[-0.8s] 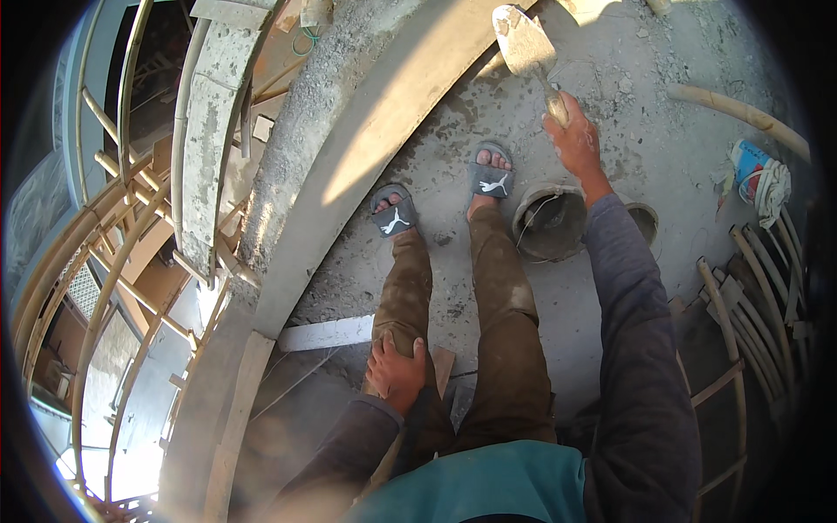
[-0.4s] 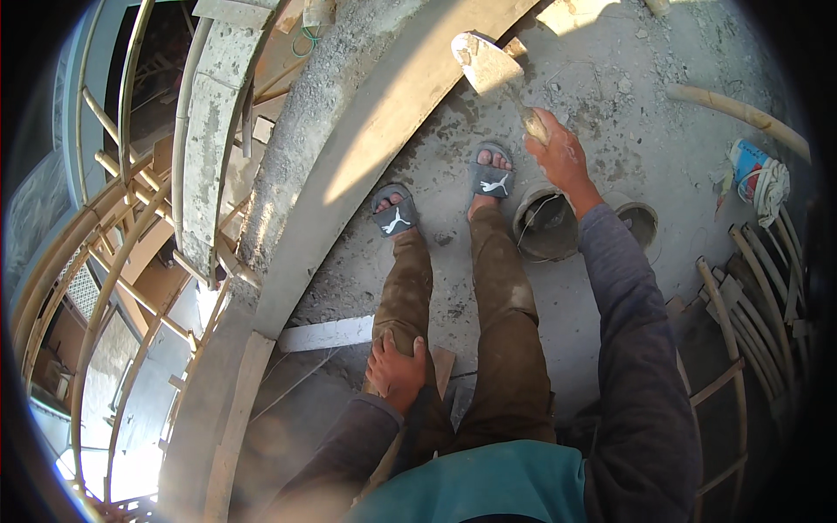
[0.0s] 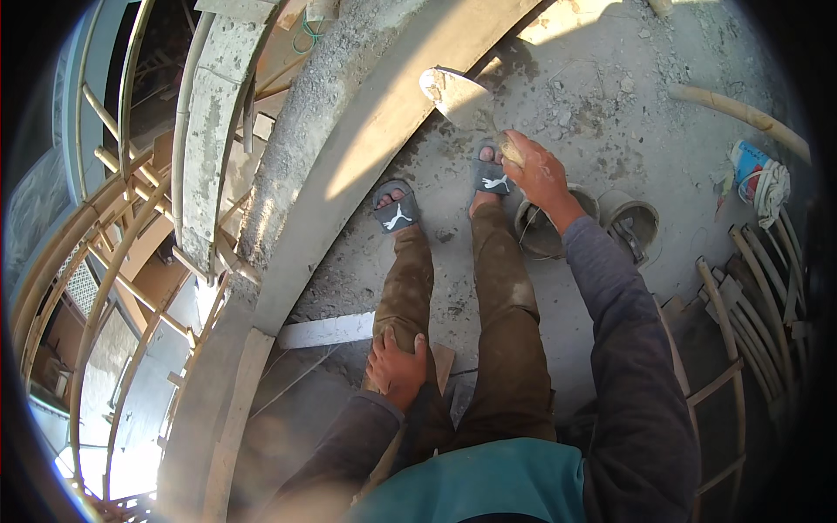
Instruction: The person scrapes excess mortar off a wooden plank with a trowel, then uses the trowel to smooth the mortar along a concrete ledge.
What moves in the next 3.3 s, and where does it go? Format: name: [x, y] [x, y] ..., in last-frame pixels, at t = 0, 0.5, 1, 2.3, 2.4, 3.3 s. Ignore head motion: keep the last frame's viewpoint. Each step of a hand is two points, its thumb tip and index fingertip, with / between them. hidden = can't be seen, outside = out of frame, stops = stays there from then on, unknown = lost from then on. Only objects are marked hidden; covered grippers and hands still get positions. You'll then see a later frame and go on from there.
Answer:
metal trowel with wooden handle: [467, 109] [439, 143] [482, 106] [582, 241] [579, 245] [595, 275]
long wooden plank float: [402, 437] [401, 437] [401, 438] [361, 396] [360, 394] [347, 394]
right hand: [508, 157]/[512, 127] [482, 187]/[484, 156] [505, 167]/[514, 139] [567, 278]/[586, 261] [566, 282]/[585, 266] [570, 305]/[574, 304]

